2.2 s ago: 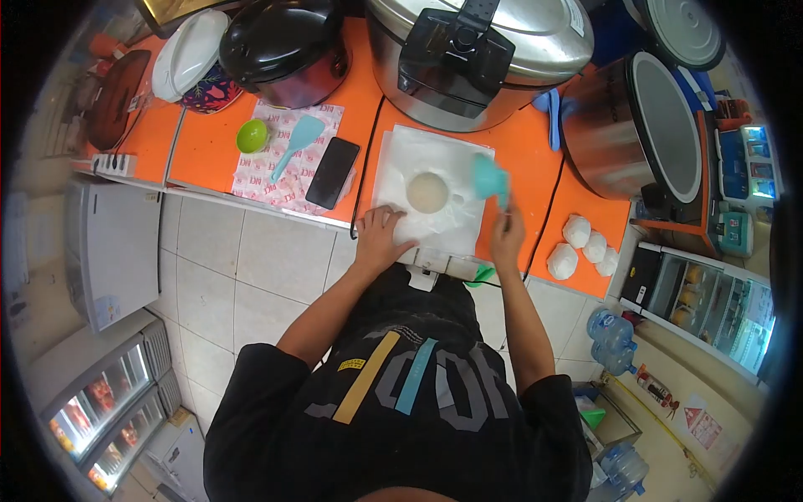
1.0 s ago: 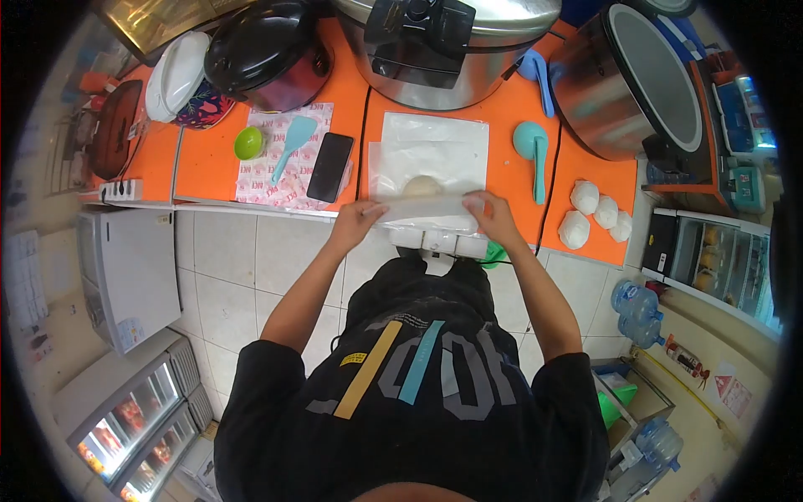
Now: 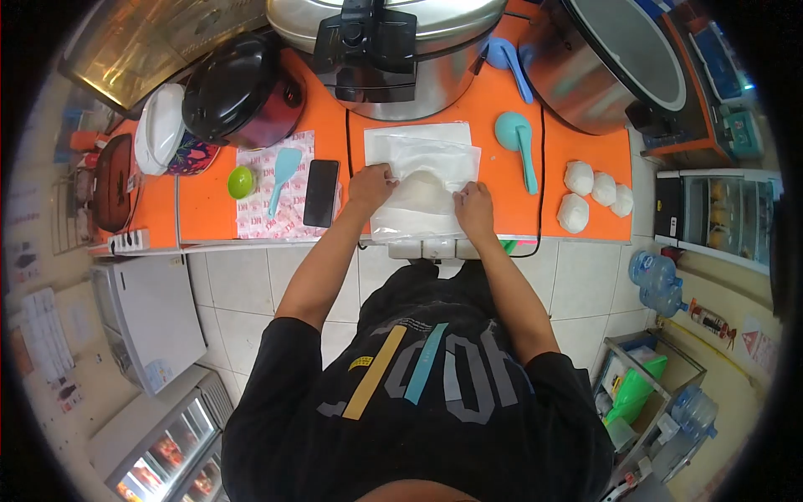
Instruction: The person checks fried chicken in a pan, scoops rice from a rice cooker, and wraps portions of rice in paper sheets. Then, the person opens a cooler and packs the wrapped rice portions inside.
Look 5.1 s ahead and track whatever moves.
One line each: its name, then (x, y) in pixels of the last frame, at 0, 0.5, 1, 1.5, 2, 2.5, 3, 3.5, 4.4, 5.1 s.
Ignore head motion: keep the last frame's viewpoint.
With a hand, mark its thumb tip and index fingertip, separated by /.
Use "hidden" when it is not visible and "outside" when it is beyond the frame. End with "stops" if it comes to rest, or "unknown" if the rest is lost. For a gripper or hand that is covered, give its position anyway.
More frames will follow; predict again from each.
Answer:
paper-wrapped rice portion: (422, 192) (421, 189) (421, 187) (418, 181) (421, 194) (423, 193) (419, 186) (421, 191) (492, 204) (592, 219)
left hand: (399, 180)/(386, 177) (400, 192)/(402, 181) (392, 172)/(395, 158) (391, 167)/(390, 162) (391, 203)/(394, 195) (394, 208)/(396, 198) (398, 196)/(390, 184) (401, 194)/(398, 191) (495, 197)/(486, 193) (574, 229)/(558, 203)
right hand: (458, 191)/(465, 191) (446, 204)/(443, 187) (452, 174)/(446, 159) (438, 164)/(438, 159) (454, 202)/(448, 195) (451, 204)/(449, 195) (441, 187)/(443, 168) (446, 202)/(442, 193) (492, 206)/(492, 189) (599, 220)/(606, 217)

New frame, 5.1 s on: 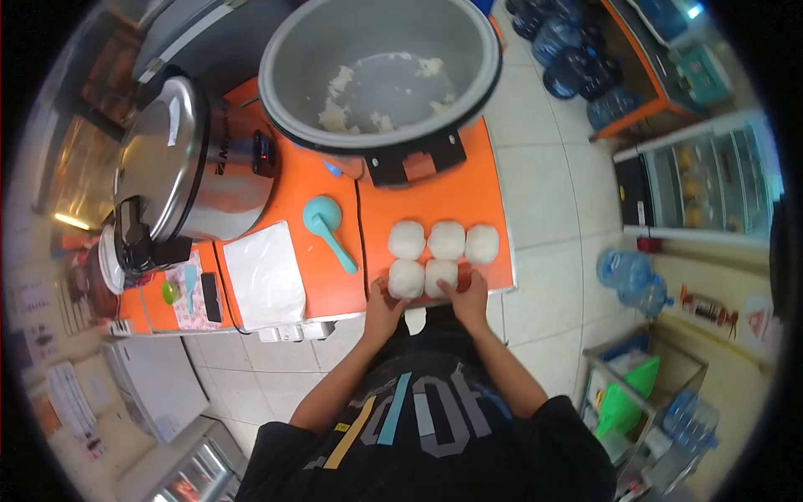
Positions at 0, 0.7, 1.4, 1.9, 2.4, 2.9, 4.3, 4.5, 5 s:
teal rice scoop: (325, 223) (325, 223) (400, 50) (433, 71) (365, 41) (337, 116) (371, 57) (380, 133) (359, 99)
left hand: (408, 298)/(384, 274) (354, 320)/(355, 319) (418, 275)/(425, 266) (461, 205)/(467, 195) (458, 206)/(467, 201) (457, 203)/(467, 197) (458, 211)/(466, 207) stops
right hand: (440, 281)/(460, 270) (341, 255)/(341, 235) (422, 37)/(421, 30) (415, 57)/(418, 59) (383, 44)/(384, 42) (351, 89)/(350, 88) (397, 50)/(386, 35) (403, 95)/(378, 86) (380, 75)/(362, 77)

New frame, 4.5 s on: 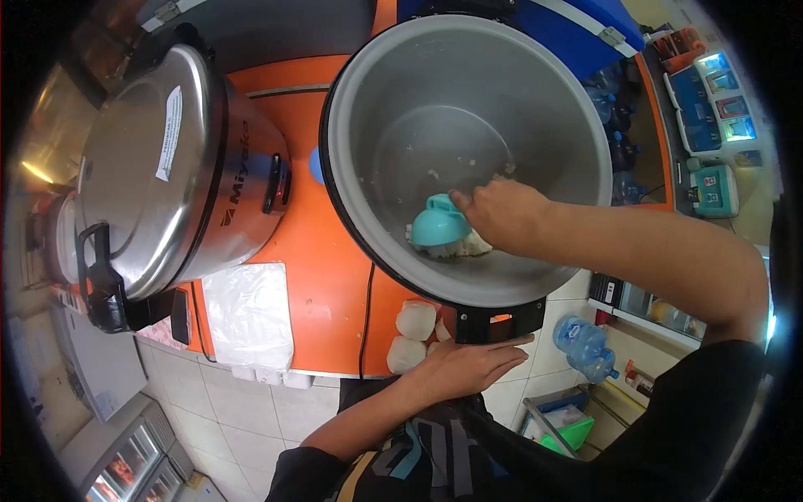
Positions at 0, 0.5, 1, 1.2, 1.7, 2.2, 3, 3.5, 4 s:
teal rice scoop: (440, 223) (431, 174) (470, 134) (502, 188) (513, 207) (473, 229) (427, 211) (421, 156) (446, 216)
portion of white rice: (459, 245) (459, 245) (459, 245) (459, 245) (462, 234) (419, 224) (432, 238) (417, 179) (441, 235)
right hand: (489, 201)/(460, 169) (477, 168)/(449, 153) (506, 134)/(495, 126) (529, 164)/(526, 161) (537, 197)/(542, 203) (499, 214)/(508, 219) (475, 206)/(454, 184) (466, 166)/(454, 156) (486, 197)/(470, 192)

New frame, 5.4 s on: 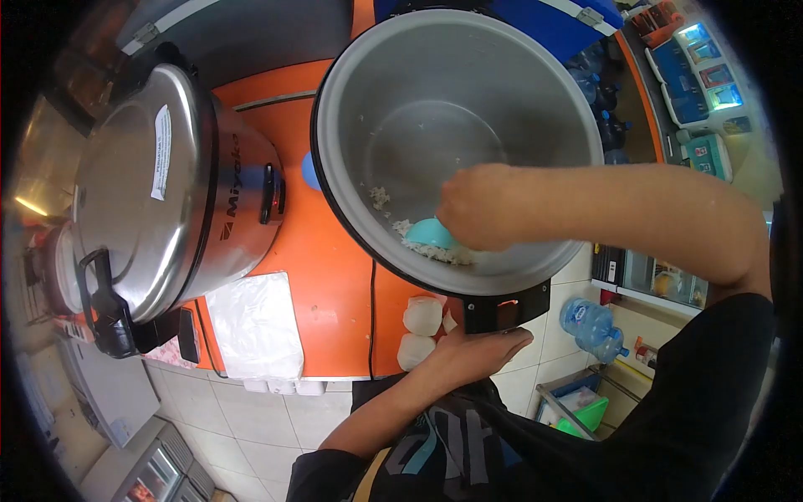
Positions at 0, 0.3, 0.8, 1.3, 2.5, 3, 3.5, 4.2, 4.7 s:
teal rice scoop: (430, 233) (435, 177) (427, 217) (507, 164) (439, 213) (439, 231) (451, 233) (477, 162) (537, 312)
portion of white rice: (438, 252) (424, 193) (422, 236) (511, 180) (427, 226) (437, 251) (447, 255) (443, 165) (510, 284)
left hand: (516, 340)/(513, 337) (516, 343)/(519, 337) (519, 341)/(516, 339) (518, 343)/(520, 334) (506, 338)/(506, 337) (520, 339)/(514, 338) (514, 340)/(513, 336) (460, 383)/(460, 374) (271, 392)/(267, 386)
right hand: (478, 220)/(476, 214) (473, 156)/(492, 162) (463, 200)/(463, 195) (521, 142)/(517, 136) (469, 200)/(482, 198) (497, 246)/(499, 236) (499, 224)/(500, 212) (518, 157)/(507, 161) (564, 336)/(559, 313)

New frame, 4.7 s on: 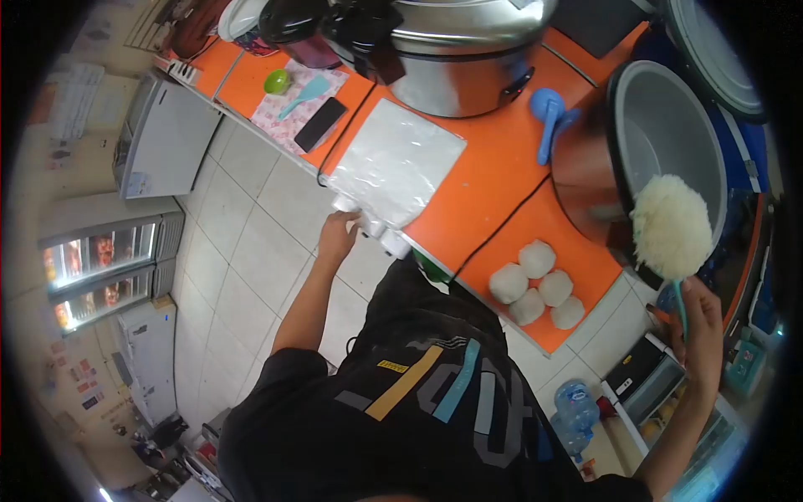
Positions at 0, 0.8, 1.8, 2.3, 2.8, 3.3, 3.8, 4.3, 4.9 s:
teal rice scoop: (675, 257) (401, 231) (384, 236) (395, 243) (411, 235) (406, 229) (404, 231) (416, 230) (461, 252)
stack of white wrapping sheets: (397, 163) (397, 163) (397, 163) (397, 163) (397, 163) (397, 163) (397, 158) (381, 175) (377, 209)
translucent wrapping sheet: hidden hidden hidden hidden hidden hidden (377, 178) (359, 180) (347, 213)
portion of white rice: (671, 227) (399, 212) (380, 216) (391, 225) (403, 216) (400, 210) (398, 212) (411, 208) (459, 227)
left hand: (358, 222)/(359, 214) (363, 207)/(373, 196) (367, 203)/(382, 180) (367, 191)/(373, 188) (372, 191)/(376, 187) (364, 192)/(369, 192) (358, 193)/(361, 190) (335, 189)/(338, 185) (320, 222)/(321, 213)
right hand: (688, 274)/(679, 275) (409, 249)/(404, 248) (390, 253)/(392, 246) (403, 263)/(405, 255) (422, 255)/(420, 248) (415, 251)/(412, 244) (413, 252)/(412, 242) (425, 252)/(424, 239) (466, 276)/(468, 258)

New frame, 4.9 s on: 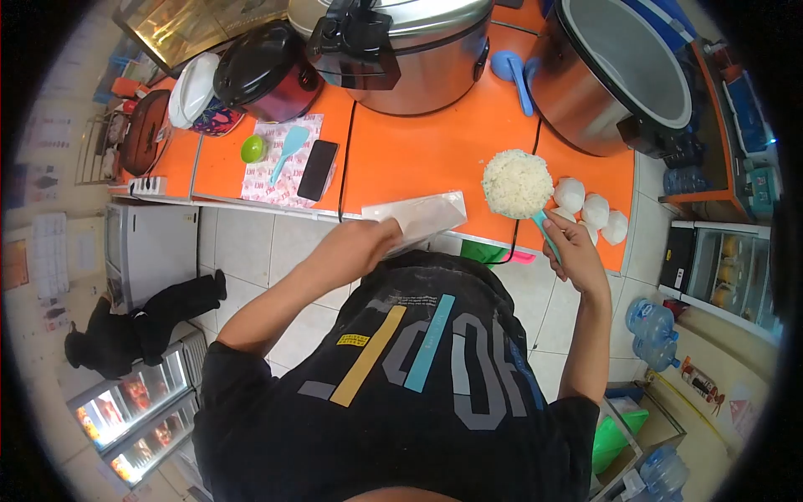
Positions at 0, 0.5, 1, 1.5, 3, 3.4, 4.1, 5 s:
teal rice scoop: (529, 203) (534, 203) (547, 212) (518, 211) (539, 205) (502, 190) (446, 155) (409, 156)
translucent wrapping sheet: (417, 216) (372, 172) (424, 156) (417, 167) (413, 166) (393, 166) (410, 156) (410, 156)
portion of white rice: (517, 183) (522, 182) (537, 190) (507, 193) (532, 182) (491, 171) (434, 147) (412, 158)
left hand: (393, 236)/(389, 228) (317, 147)/(314, 140) (412, 197)/(423, 184) (413, 216)/(418, 201) (421, 202)/(431, 190) (424, 192)/(418, 172) (408, 187)/(386, 156) (397, 201)/(368, 166)
right hand: (547, 219)/(536, 208) (552, 220)/(540, 208) (558, 227)/(551, 216) (533, 227)/(524, 217) (549, 220)/(541, 211) (514, 204)/(505, 199) (459, 166)/(461, 151) (434, 177)/(432, 154)

